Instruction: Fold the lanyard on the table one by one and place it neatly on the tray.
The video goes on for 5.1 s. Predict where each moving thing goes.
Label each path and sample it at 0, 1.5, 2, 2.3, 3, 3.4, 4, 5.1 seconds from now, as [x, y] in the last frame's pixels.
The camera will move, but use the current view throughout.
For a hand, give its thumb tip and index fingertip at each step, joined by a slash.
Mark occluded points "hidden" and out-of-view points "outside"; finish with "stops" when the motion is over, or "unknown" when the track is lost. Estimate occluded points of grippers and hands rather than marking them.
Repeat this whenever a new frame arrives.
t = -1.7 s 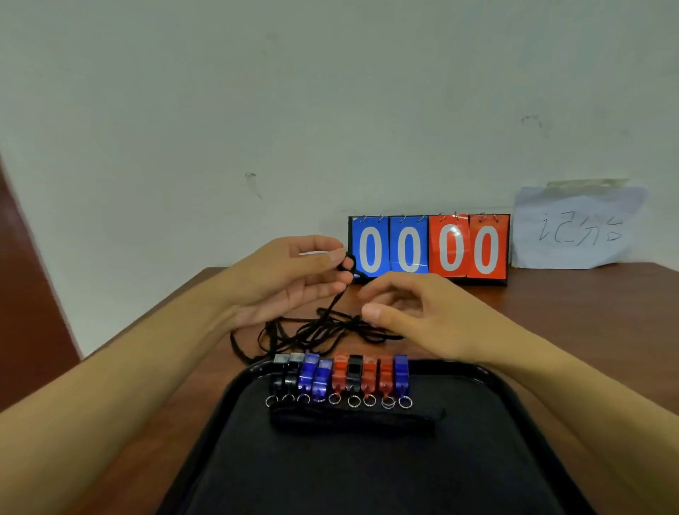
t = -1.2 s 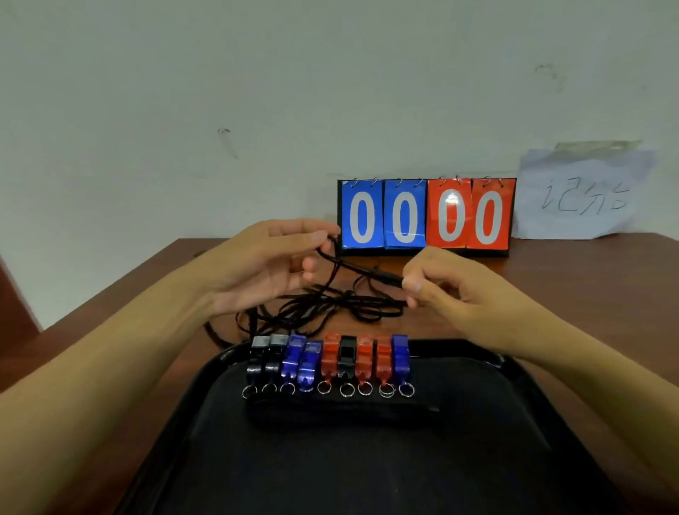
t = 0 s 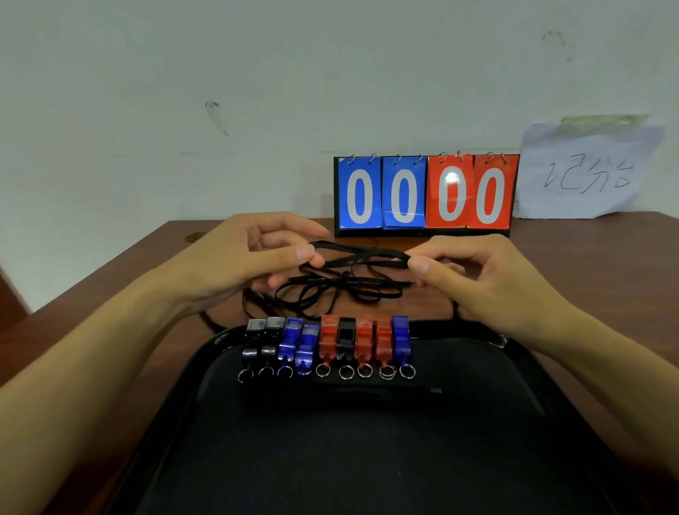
black lanyard: [359, 255] [344, 236] [345, 282] [336, 357] [335, 404] stops
black lanyard: [324, 286] [324, 286] [324, 286] [324, 286] [324, 286] [371, 278] [405, 250] [384, 264]
left hand: [306, 252]/[325, 237] [271, 222]/[280, 234] [270, 264]/[255, 275] [273, 285]/[245, 311] [302, 278]/[299, 302] [311, 269]/[320, 274] [373, 243]/[366, 261] [336, 245]/[336, 244]
right hand: [416, 263]/[395, 261] [434, 250]/[418, 235] [427, 275]/[423, 273] [421, 326]/[401, 323] [430, 287]/[397, 286] [430, 274]/[401, 272] [434, 242]/[415, 230] [395, 298]/[382, 301]

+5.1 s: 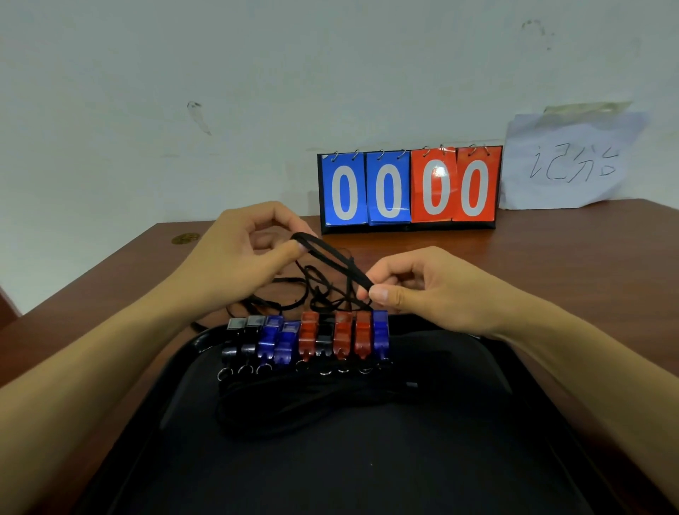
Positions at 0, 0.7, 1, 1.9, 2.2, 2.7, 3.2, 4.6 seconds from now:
black lanyard: [334, 259] [338, 238] [341, 234] [326, 254] [324, 254] [325, 355] [319, 401] [315, 394]
black lanyard: [337, 295] [337, 295] [337, 295] [337, 295] [337, 295] [337, 295] [337, 295] [322, 263]
left hand: [311, 242]/[311, 241] [304, 223]/[304, 189] [285, 215]/[284, 185] [275, 257]/[272, 232] [269, 261]/[265, 238] [244, 363]/[244, 342] [246, 392]/[250, 369] [276, 226]/[286, 248]
right hand: [370, 293]/[358, 296] [380, 266]/[372, 276] [392, 245]/[383, 265] [397, 244]/[390, 260] [399, 246]/[388, 245] [411, 348]/[410, 341] [398, 363]/[397, 350] [365, 278]/[340, 278]

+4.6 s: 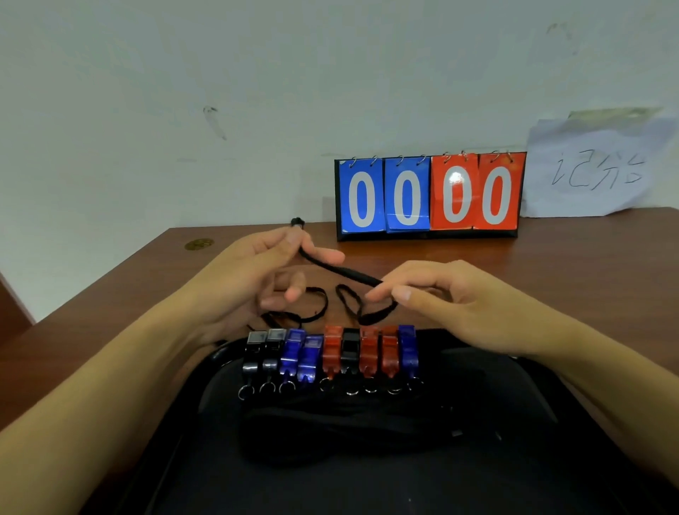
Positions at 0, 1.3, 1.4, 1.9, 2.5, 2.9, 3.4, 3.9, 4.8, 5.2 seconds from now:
black lanyard: [350, 276] [368, 312] [371, 311] [362, 263] [349, 315] [344, 368] [347, 405] stops
black lanyard: [299, 308] [299, 308] [299, 308] [299, 308] [299, 308] [299, 308] [299, 308] [289, 310] [338, 313] [344, 295]
left hand: [301, 236]/[312, 259] [350, 299]/[372, 303] [353, 309]/[377, 315] [317, 271]/[319, 274] [268, 320]/[266, 315] [267, 347]/[263, 352] [228, 264]/[244, 275] [249, 291]/[262, 298] [306, 300]/[319, 285] [317, 294]/[329, 275]
right hand: [395, 293]/[368, 292] [404, 288]/[388, 247] [406, 295]/[379, 249] [442, 242]/[429, 239] [429, 296]/[419, 294] [417, 336]/[408, 330] [442, 293]/[396, 330] [449, 244]/[403, 310] [384, 307]/[345, 274] [386, 298]/[356, 246]

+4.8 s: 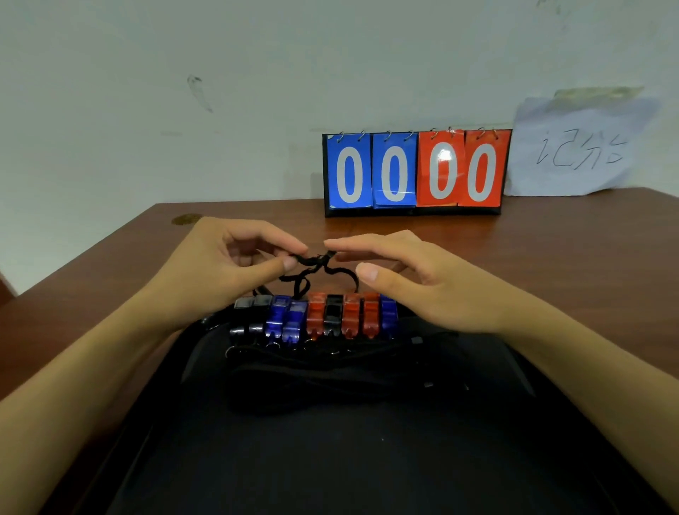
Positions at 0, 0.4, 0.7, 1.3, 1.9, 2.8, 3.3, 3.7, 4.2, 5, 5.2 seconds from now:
black lanyard: [316, 268] [322, 252] [327, 242] [344, 255] [356, 250] [339, 257] [324, 239] [321, 233] [317, 225] [321, 239] [322, 269]
left hand: [290, 265]/[303, 251] [301, 259]/[312, 241] [323, 220]/[336, 214] [328, 234]/[338, 231] [322, 232]/[338, 234] [255, 206]/[267, 228] [231, 192]/[248, 211] [224, 198]/[244, 215] [206, 201]/[222, 216] [209, 207]/[225, 224] [209, 199]/[221, 211]
right hand: [362, 268]/[327, 239] [367, 262]/[338, 212] [366, 261]/[338, 201] [355, 268]/[372, 160] [373, 239]/[352, 231] [420, 217]/[394, 224] [398, 251]/[408, 246] [405, 235]/[406, 234] [422, 219]/[416, 223] [436, 192]/[412, 204] [433, 198]/[412, 208]

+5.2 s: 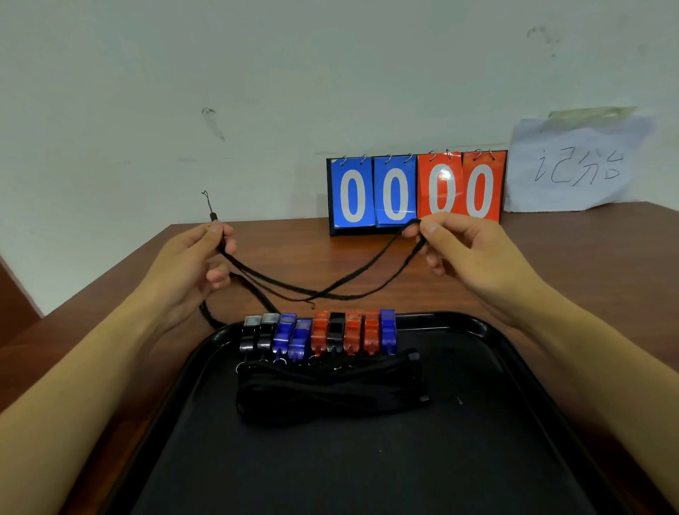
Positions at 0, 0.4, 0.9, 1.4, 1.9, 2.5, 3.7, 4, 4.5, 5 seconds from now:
black lanyard: [324, 291] [326, 241] [329, 241] [326, 261] [364, 271] [377, 269] [344, 368] [333, 378] stops
black lanyard: [238, 284] [238, 284] [238, 284] [238, 284] [238, 284] [238, 284] [238, 284] [238, 284] [220, 286] [299, 259]
left hand: [221, 225]/[232, 236] [218, 227]/[231, 239] [218, 227]/[232, 241] [223, 221]/[239, 229] [369, 192]/[382, 199] [377, 258]/[371, 252] [270, 361]/[269, 361] [235, 311]/[239, 312] [217, 323]/[221, 324] [318, 226]/[324, 225]
right hand: [426, 223]/[407, 232] [438, 211]/[425, 221] [442, 203]/[442, 223] [431, 222]/[421, 215] [408, 208]/[399, 188] [437, 228]/[428, 219] [423, 352]/[412, 341] [426, 304]/[418, 291] [378, 272]/[369, 273] [368, 266]/[350, 225]

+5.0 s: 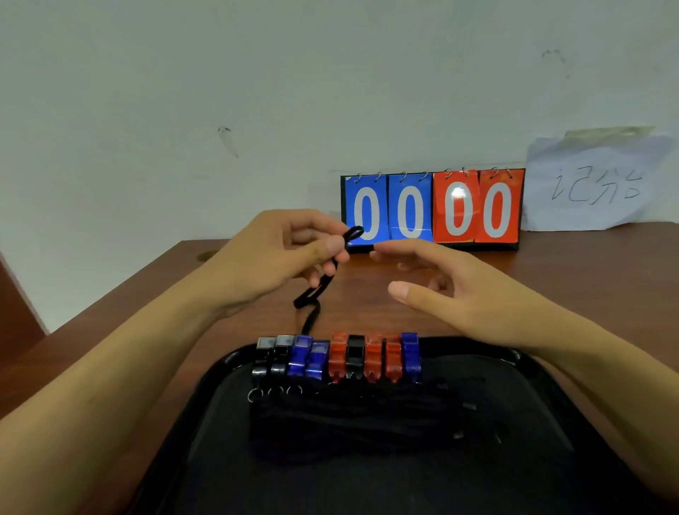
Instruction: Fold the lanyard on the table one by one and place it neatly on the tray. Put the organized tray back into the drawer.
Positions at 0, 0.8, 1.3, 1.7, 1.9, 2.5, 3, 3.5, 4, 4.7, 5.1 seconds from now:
black lanyard: [324, 278] [333, 264] [344, 277] [357, 319] [377, 315] [413, 310] [354, 405] [356, 472] stops
black plastic tray: [377, 441] [377, 441] [377, 441] [377, 441] [377, 441] [377, 441] [377, 441] [377, 441] [377, 441] outside outside
left hand: [340, 244]/[345, 242] [253, 247]/[256, 254] [242, 260]/[248, 268] [317, 222]/[326, 223] [385, 219]/[393, 236] [310, 305]/[314, 297] [261, 383]/[274, 332] outside/[249, 450] outside unknown
right hand: [395, 287]/[372, 243] [432, 253]/[418, 258] [449, 256]/[449, 259] [422, 232]/[420, 207] [400, 236]/[389, 200] [507, 288]/[502, 289] [453, 403]/[429, 379] outside outside unknown

